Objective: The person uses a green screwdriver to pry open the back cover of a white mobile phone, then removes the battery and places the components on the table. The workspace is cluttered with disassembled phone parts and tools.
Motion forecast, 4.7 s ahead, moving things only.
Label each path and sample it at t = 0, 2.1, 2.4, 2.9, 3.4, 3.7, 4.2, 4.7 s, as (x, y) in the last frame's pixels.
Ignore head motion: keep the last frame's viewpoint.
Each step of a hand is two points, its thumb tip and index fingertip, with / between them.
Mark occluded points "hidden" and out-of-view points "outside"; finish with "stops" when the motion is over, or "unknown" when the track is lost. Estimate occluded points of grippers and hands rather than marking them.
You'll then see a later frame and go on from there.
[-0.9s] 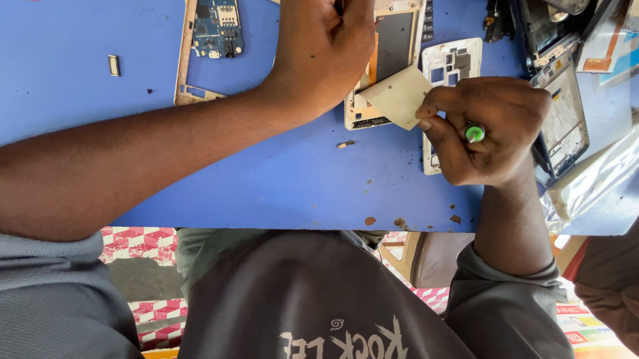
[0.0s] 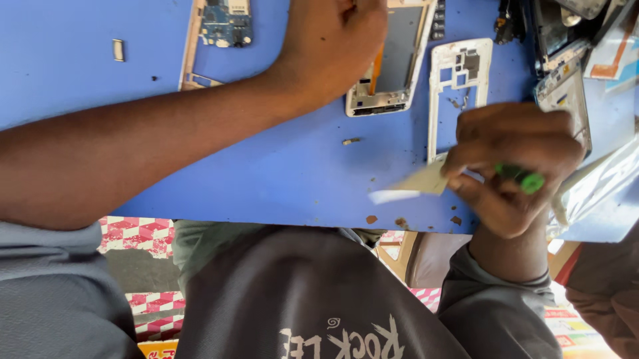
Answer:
green screwdriver: (521, 177) (462, 109) (460, 99) (456, 97) (454, 90) (469, 84) (497, 72) (501, 77)
white label sheet: (417, 183) hidden (331, 42) (322, 67) (325, 54) (320, 50) (322, 37) (319, 43)
white phone body with orange flex cable: (392, 48) (365, 96) stops
gold phone frame: (226, 28) (226, 28) (226, 28) (216, 67) (144, 17) (146, 18) (140, 20) (132, 44)
left hand: outside/(353, 32) (291, 24)/(295, 28) (293, 63)/(300, 39) (322, 82)/(341, 30) (301, 26)/(338, 6) (312, 62)/(318, 36) (333, 66)/(332, 17) (295, 25)/(287, 17)
right hand: (456, 168)/(456, 168) (403, 107)/(416, 93) (398, 93)/(416, 78) (403, 90)/(419, 81) (407, 86)/(424, 75) (421, 76)/(439, 70) (450, 61)/(460, 56) (454, 66)/(463, 62)

